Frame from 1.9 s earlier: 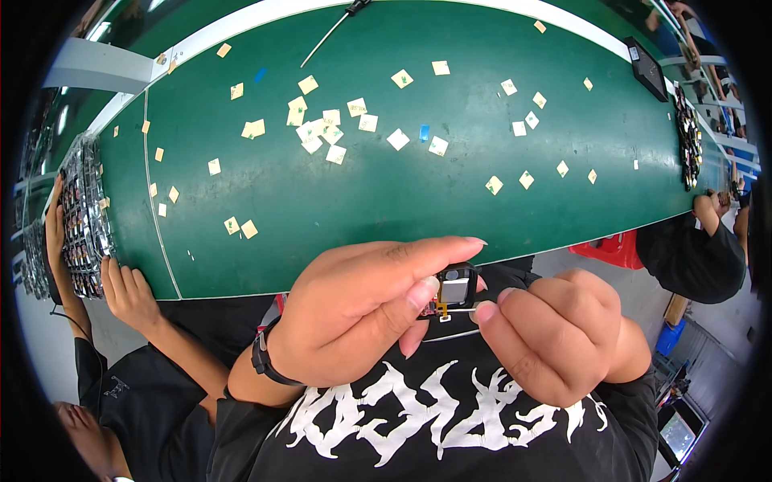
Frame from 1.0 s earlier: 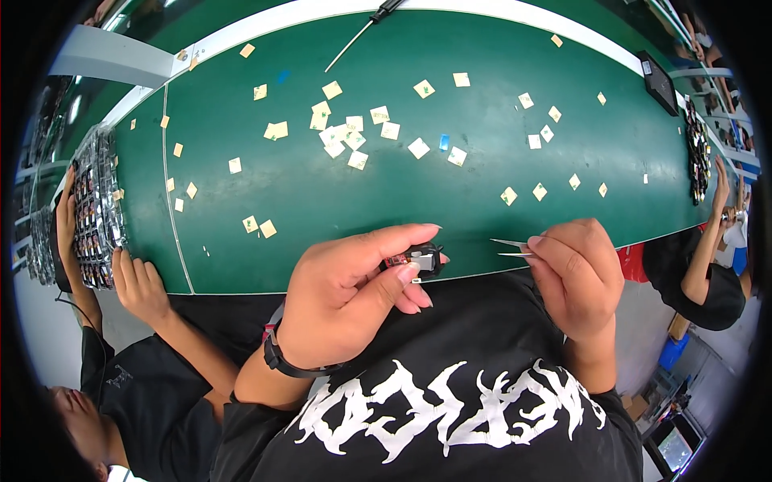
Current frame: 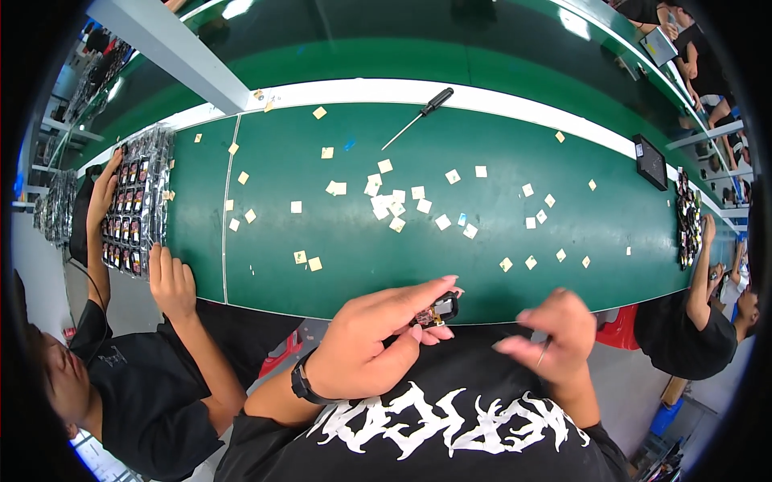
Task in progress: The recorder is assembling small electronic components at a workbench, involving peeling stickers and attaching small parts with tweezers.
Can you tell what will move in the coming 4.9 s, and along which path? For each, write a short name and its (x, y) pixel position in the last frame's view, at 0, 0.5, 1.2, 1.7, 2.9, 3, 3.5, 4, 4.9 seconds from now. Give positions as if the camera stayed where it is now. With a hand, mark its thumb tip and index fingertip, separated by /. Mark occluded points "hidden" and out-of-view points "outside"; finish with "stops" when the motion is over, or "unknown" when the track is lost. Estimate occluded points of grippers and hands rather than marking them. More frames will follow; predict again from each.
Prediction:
metal tweezers: (543, 353) (421, 371) (550, 281) (590, 282) (617, 393) (628, 384) (619, 288) (620, 290) (620, 294)
small black electronic module: (437, 310) (410, 311) (197, 214) (198, 227) hidden hidden hidden hidden hidden
left hand: (408, 325)/(448, 277) (398, 328)/(423, 284) (191, 228)/(188, 206) (283, 223)/(268, 178) (427, 313)/(469, 283) (437, 320)/(481, 285) (443, 311)/(484, 302) (422, 303)/(425, 286) (492, 324)/(512, 271)
right hand: (501, 337)/(524, 318) (433, 336)/(416, 324) (544, 282)/(548, 269) (591, 280)/(596, 278) (619, 377)/(611, 376) (629, 367)/(621, 367) (621, 280)/(619, 282) (668, 242)/(675, 240) (624, 271)/(633, 266)

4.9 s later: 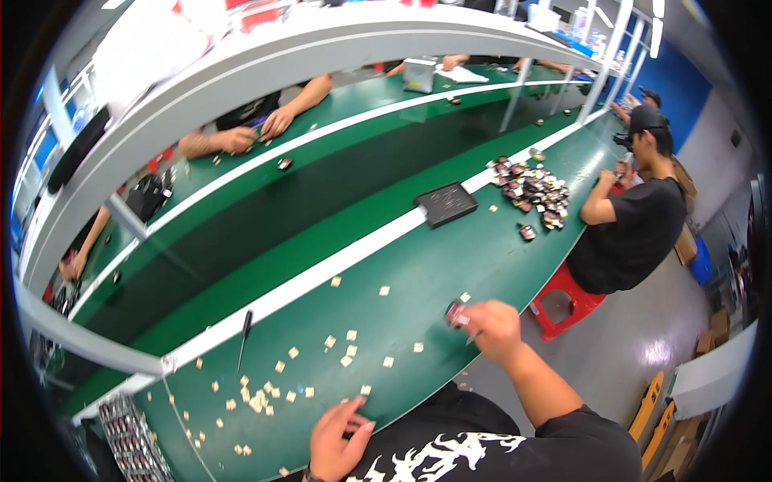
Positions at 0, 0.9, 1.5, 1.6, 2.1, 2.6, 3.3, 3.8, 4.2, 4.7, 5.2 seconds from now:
metal tweezers: (472, 337) (353, 409) (350, 406) (350, 405) hidden hidden (360, 396) (358, 395) (357, 394) (355, 393) (350, 392)
small black electronic module: (457, 315) (332, 407) (339, 411) (338, 411) (336, 412) (336, 413) (332, 411) stops
square tan sticker backing: hidden hidden hidden hidden hidden (371, 405) (359, 401) (373, 412) (361, 399) (348, 383) (342, 381)
left hand: (371, 432)/(357, 394) (338, 414)/(324, 397) (342, 417)/(330, 401) (341, 418)/(329, 401) (337, 419)/(331, 400) (337, 417)/(330, 403) (335, 418)/(326, 402) (329, 417)/(325, 402) (334, 417)/(328, 408) (332, 418)/(326, 406) (330, 417)/(321, 402)
right hand: (465, 317)/(461, 312) (363, 413)/(367, 408) (360, 407)/(359, 403) (360, 407)/(358, 404) (360, 420)/(347, 403) (351, 411)/(347, 406) (342, 411)/(339, 406) (348, 417)/(348, 412) (341, 415)/(339, 410) (334, 407)/(343, 409) (329, 407)/(336, 408)

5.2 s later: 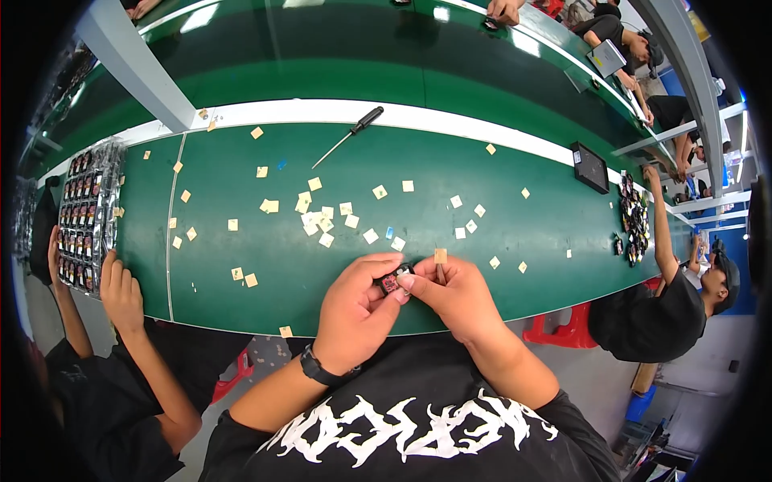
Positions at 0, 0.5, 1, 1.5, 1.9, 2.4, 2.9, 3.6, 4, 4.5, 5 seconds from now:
metal tweezers: (440, 274) (447, 296) (486, 377) (495, 393) (457, 402) (440, 395) (456, 400) hidden hidden hidden hidden
small black electronic module: (397, 281) (419, 300) (467, 328) (467, 343) (460, 336) (454, 333) (449, 335) (349, 300) (194, 241) (149, 239) (148, 255)
small black electronic module: (618, 245) (618, 245) (618, 245) (618, 245) (618, 245) (618, 245) (618, 245) (618, 245) (618, 245) (589, 251) (541, 260)
square tan sticker backing: (440, 255) (445, 281) (480, 395) hidden hidden hidden hidden hidden hidden hidden hidden
left hand: (399, 290)/(401, 265) (406, 311)/(414, 286) (432, 349)/(452, 297) (428, 356)/(447, 308) (425, 351)/(450, 301) (421, 356)/(447, 304) (415, 347)/(436, 309) (330, 303)/(335, 283) (200, 242)/(202, 241) (148, 243)/(139, 243) (297, 301)/(290, 268)
right hand: (402, 277)/(406, 282) (414, 305)/(421, 308) (450, 348)/(461, 324) (452, 360)/(459, 342) (455, 359)/(450, 349) (451, 353)/(444, 340) (450, 360)/(446, 347) (549, 265)/(555, 264) (612, 242)/(623, 248) (612, 244)/(612, 250) (535, 273)/(546, 262)

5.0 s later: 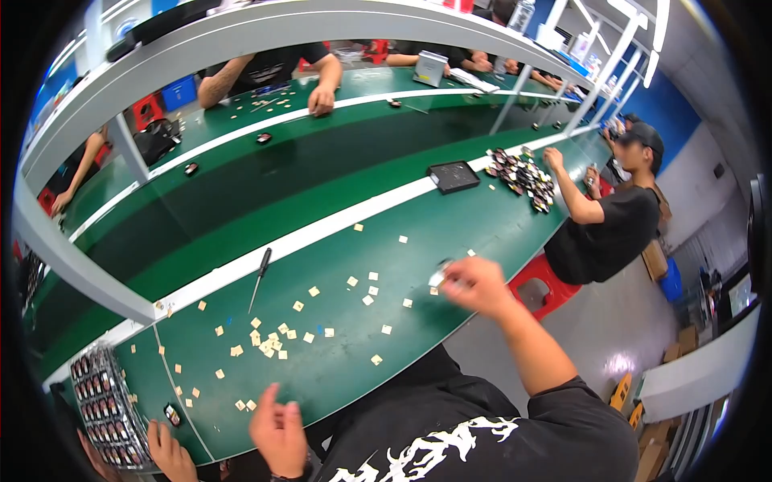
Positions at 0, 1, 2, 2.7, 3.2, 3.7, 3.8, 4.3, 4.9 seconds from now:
metal tweezers: hidden (415, 409) (474, 373) (406, 371) (389, 362) (385, 370) (386, 371) (402, 359) (421, 343)
small black electronic module: (442, 276) (371, 376) (332, 367) (395, 357) (371, 357) (369, 365) (370, 367) (370, 361) (367, 337)
left hand: (287, 406)/(270, 386) (348, 375)/(345, 350) (338, 374)/(332, 348) (385, 368)/(389, 346) (384, 372)/(381, 359) (380, 377)/(380, 357) (381, 383)/(381, 360) (378, 377)/(374, 340) (374, 352)/(377, 336)
right hand: (445, 287)/(448, 274) (428, 416)/(427, 414) (473, 377)/(477, 379) (413, 382)/(416, 372) (401, 373)/(402, 359) (402, 374)/(400, 367) (399, 375)/(399, 367) (379, 370)/(381, 368) (402, 346)/(422, 358)

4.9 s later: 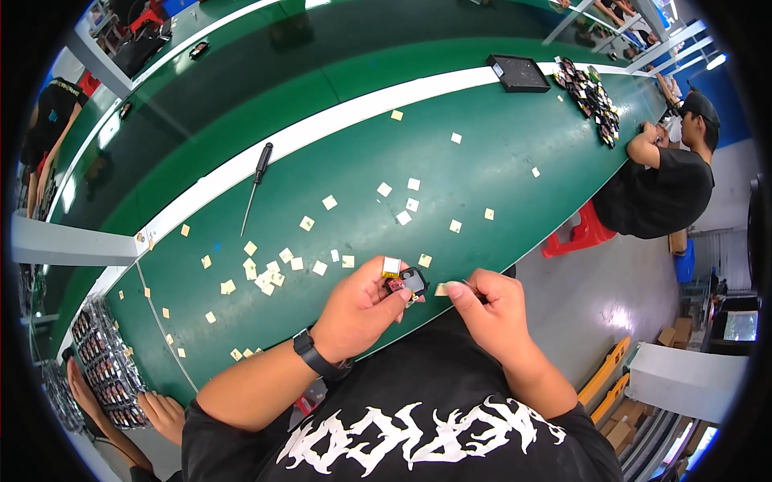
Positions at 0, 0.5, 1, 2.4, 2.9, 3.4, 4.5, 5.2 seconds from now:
metal tweezers: (468, 287) (441, 290) (455, 293) (440, 264) (443, 283) hidden hidden hidden
small black electronic module: (407, 282) (408, 290) (406, 287) (407, 285) (402, 288) (382, 295) hidden hidden
left hand: (408, 292)/(413, 269) (406, 299)/(417, 269) (404, 292)/(413, 275) (410, 305)/(426, 276) (402, 294)/(412, 271) (381, 305)/(387, 280) (158, 328)/(147, 333) (349, 257)/(347, 233)
right hand: (445, 288)/(466, 305) (419, 290)/(423, 275) (427, 295)/(433, 293) (410, 289)/(426, 284) (417, 290)/(411, 291) (417, 276)/(415, 279) (582, 119)/(593, 128) (448, 241)/(455, 212)

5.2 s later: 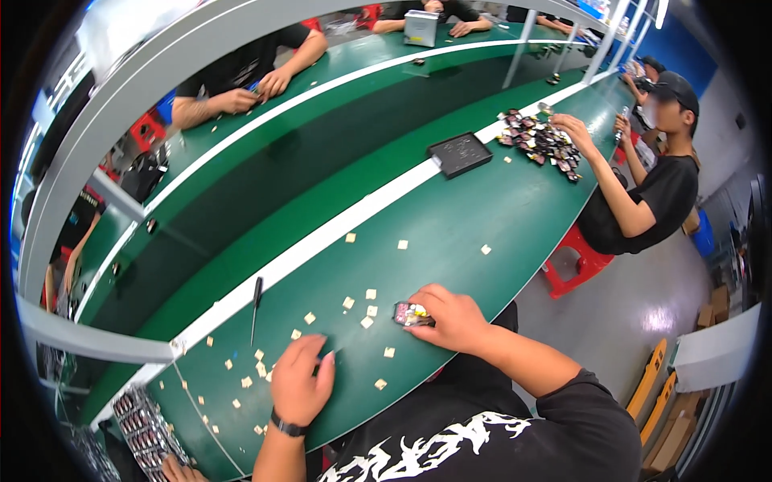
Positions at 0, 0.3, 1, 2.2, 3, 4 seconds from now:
metal tweezers: hidden hidden (383, 366) (394, 369) (394, 366) (394, 341)
small black electronic module: (411, 315) (414, 317) (358, 360) (365, 363) (362, 363) (358, 363)
square tan sticker backing: hidden hidden hidden hidden (386, 364) (386, 325)
left hand: (329, 358)/(323, 341) (344, 365)/(340, 348) (360, 368)/(361, 341) (355, 365)/(367, 344) (360, 367)/(364, 354) (358, 373)/(360, 353)
right hand: (412, 331)/(412, 306) (414, 335)/(411, 306) (389, 371)/(394, 365) (390, 378)/(391, 366) (371, 370)/(374, 365) (362, 357)/(381, 354)

